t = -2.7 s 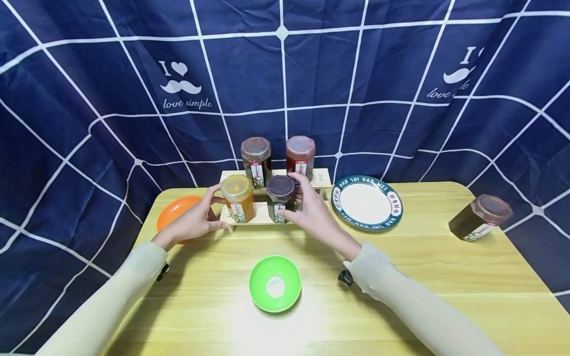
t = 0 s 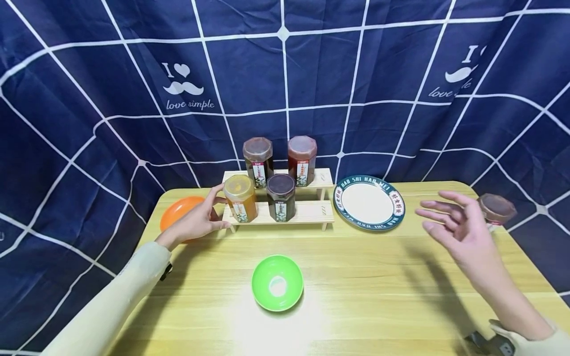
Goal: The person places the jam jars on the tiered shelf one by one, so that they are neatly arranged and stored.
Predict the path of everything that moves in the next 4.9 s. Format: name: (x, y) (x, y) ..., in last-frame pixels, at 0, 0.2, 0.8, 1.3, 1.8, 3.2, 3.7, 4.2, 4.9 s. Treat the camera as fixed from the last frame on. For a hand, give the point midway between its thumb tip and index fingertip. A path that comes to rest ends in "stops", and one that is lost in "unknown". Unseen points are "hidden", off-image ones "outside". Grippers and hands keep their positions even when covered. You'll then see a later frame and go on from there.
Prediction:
dark brown jam jar with pink label: (491, 212) (491, 212) (491, 212) (491, 212) (483, 217) (461, 226) (435, 223) (396, 218) (344, 209)
right hand: (444, 209) (473, 215) (530, 230) (519, 216) (502, 210) (479, 216) (452, 214) (412, 210) (357, 198)

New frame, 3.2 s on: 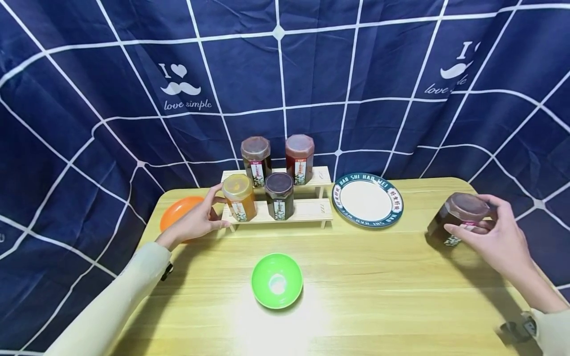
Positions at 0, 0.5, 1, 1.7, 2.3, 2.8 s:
dark brown jam jar with pink label: (456, 221) (431, 218) (393, 213) (342, 205) (319, 197) hidden
right hand: (476, 212) (449, 210) (409, 206) (355, 196) (329, 190) unknown

